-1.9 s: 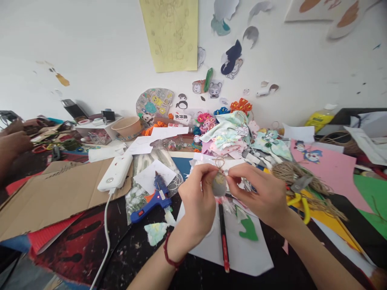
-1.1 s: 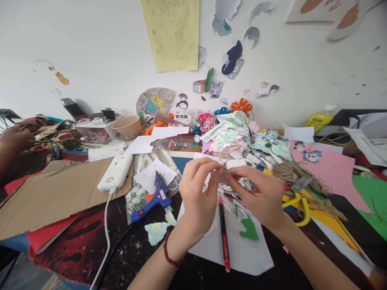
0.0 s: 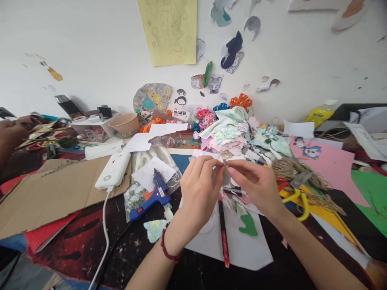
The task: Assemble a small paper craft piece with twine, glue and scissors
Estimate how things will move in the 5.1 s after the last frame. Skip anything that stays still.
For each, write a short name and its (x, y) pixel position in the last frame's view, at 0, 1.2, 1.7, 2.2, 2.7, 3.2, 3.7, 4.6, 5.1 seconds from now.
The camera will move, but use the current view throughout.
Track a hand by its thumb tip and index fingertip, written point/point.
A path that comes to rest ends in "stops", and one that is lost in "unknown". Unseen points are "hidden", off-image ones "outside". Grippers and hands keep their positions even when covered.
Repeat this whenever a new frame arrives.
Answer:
pastel paper cutout with twine loop: (225, 172) (330, 117) outside (261, 119) (238, 127) (236, 126) (235, 127) (244, 142) (242, 140)
red and yellow handled scissors: (294, 192) (297, 198) (305, 173) (233, 155) (225, 163) (223, 168) (222, 166) (207, 156) (205, 153)
left hand: (222, 167)/(223, 166) (298, 200)/(282, 193) (292, 181)/(278, 187) (235, 178)/(226, 156) (226, 181)/(219, 173) (224, 186)/(217, 182) (225, 184)/(214, 188) (197, 182)/(201, 167) (196, 177)/(197, 168)
right hand: (227, 170)/(224, 165) (351, 126)/(345, 132) outside (283, 127)/(279, 131) (254, 136)/(250, 138) (252, 138)/(246, 141) (251, 137)/(244, 143) (249, 141)/(248, 145) (249, 140)/(245, 146)

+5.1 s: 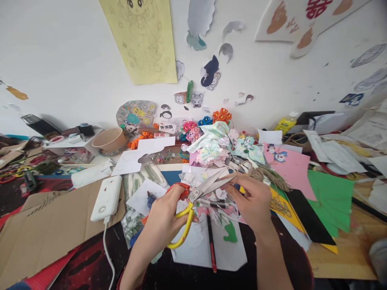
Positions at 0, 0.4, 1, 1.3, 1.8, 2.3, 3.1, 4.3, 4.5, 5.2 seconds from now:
pastel paper cutout with twine loop: (219, 180) (219, 179) (220, 182) (222, 184) (230, 195) (275, 216) (168, 201) (160, 199) (161, 199) (163, 198)
red and yellow handled scissors: (190, 201) (190, 201) (190, 204) (194, 206) (193, 198) (248, 210) stops
blue hot glue gun: (149, 212) (149, 212) (149, 212) (149, 212) (149, 212) (149, 212) (153, 216) (147, 234) (146, 236) (144, 236)
left hand: (186, 209)/(186, 202) (186, 208)/(186, 202) (190, 212)/(186, 206) (193, 215)/(188, 213) (200, 203)/(193, 209) (252, 225)/(252, 220) (148, 227)/(146, 215) unknown
right hand: (224, 182)/(221, 186) (222, 183)/(221, 188) (225, 186)/(226, 193) (228, 190)/(229, 195) (244, 200)/(244, 200) (294, 228)/(296, 225) (177, 201)/(177, 201) (169, 199)/(171, 201) (169, 201)/(171, 203) (173, 201)/(174, 203)

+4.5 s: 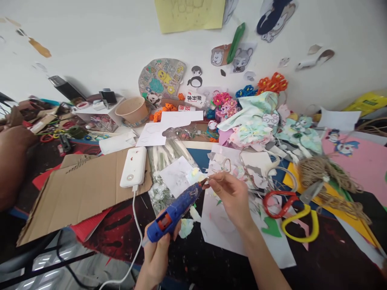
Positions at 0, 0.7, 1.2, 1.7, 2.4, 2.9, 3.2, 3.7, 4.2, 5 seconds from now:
pastel paper cutout with twine loop: (197, 177) (201, 176) (203, 175) (214, 169) (246, 201) (321, 157) (363, 123) outside outside outside
blue hot glue gun: (177, 212) (177, 212) (177, 213) (173, 205) (183, 193) stops
left hand: (163, 230)/(172, 212) (165, 231)/(176, 218) (166, 229)/(178, 226) (166, 220)/(166, 203) (215, 196)/(216, 176) (333, 145)/(313, 147) (380, 114)/(351, 119) (386, 125)/outside (383, 128)/(370, 129) (368, 131)/(356, 135)
right hand: (209, 181)/(210, 183) (213, 181)/(215, 184) (214, 183)/(216, 186) (225, 173)/(226, 175) (257, 183)/(256, 189) (350, 140)/(311, 137) (361, 117)/(343, 114) (372, 133)/(348, 136) (360, 133)/(346, 140) (368, 136)/(364, 139)

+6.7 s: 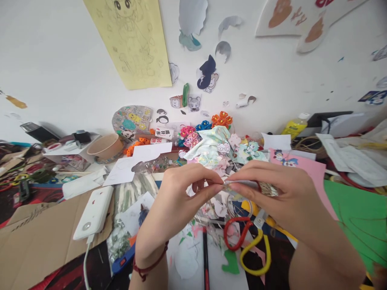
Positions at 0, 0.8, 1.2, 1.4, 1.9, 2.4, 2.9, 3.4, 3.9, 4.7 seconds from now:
pastel paper cutout with twine loop: (240, 188) (239, 191) (239, 192) (239, 192) (239, 191) (235, 190) (236, 188) (235, 187) (236, 188) (250, 222)
left hand: (222, 186)/(223, 187) (218, 188)/(220, 192) (219, 189)/(222, 192) (217, 190)/(221, 193) (215, 190)/(219, 193) (215, 186)/(218, 188) (215, 182)/(217, 185) (215, 182)/(217, 185) (217, 182)/(220, 183) (232, 209)/(234, 208)
right hand: (232, 184)/(229, 185) (232, 188)/(226, 189) (233, 190)/(228, 190) (230, 193)/(227, 189) (231, 189)/(227, 192) (231, 189)/(224, 186) (231, 183)/(227, 183) (231, 184)/(227, 184) (228, 184)/(225, 182) (239, 221)/(233, 195)

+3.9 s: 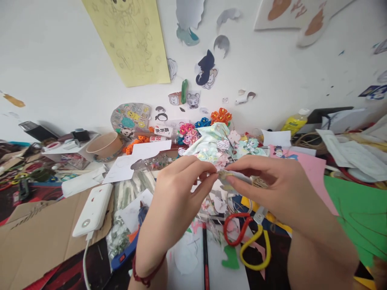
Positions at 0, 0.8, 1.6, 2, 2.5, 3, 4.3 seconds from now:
pastel paper cutout with twine loop: (235, 180) (249, 212) (275, 229) (275, 228) (278, 234) (271, 225) (260, 217)
left hand: (215, 174)/(218, 175) (230, 199)/(232, 199) (230, 205)/(250, 220) (236, 202)/(247, 216) (234, 206)/(248, 226) (236, 207)/(239, 214) (233, 210)/(241, 209)
right hand: (227, 177)/(224, 175) (237, 211)/(231, 187) (258, 228)/(247, 195) (258, 231)/(245, 192) (260, 228)/(252, 212) (257, 225)/(249, 218) (242, 215)/(237, 196)

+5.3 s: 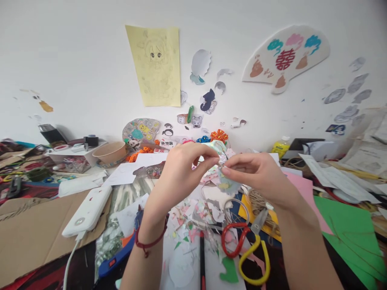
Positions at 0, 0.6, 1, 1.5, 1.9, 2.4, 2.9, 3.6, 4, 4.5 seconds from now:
pastel paper cutout with twine loop: (229, 177) (219, 173) (218, 172) (217, 178) (214, 178) (216, 172) (218, 172) (215, 169) (212, 167) (212, 166)
right hand: (222, 173)/(221, 173) (228, 174)/(222, 164) (227, 166)/(231, 165) (217, 172)/(219, 173) (215, 171)/(217, 170) (216, 172)/(220, 165) (220, 184)/(220, 164) (218, 162)/(219, 161) (213, 166)/(216, 161) (216, 169)/(217, 164)

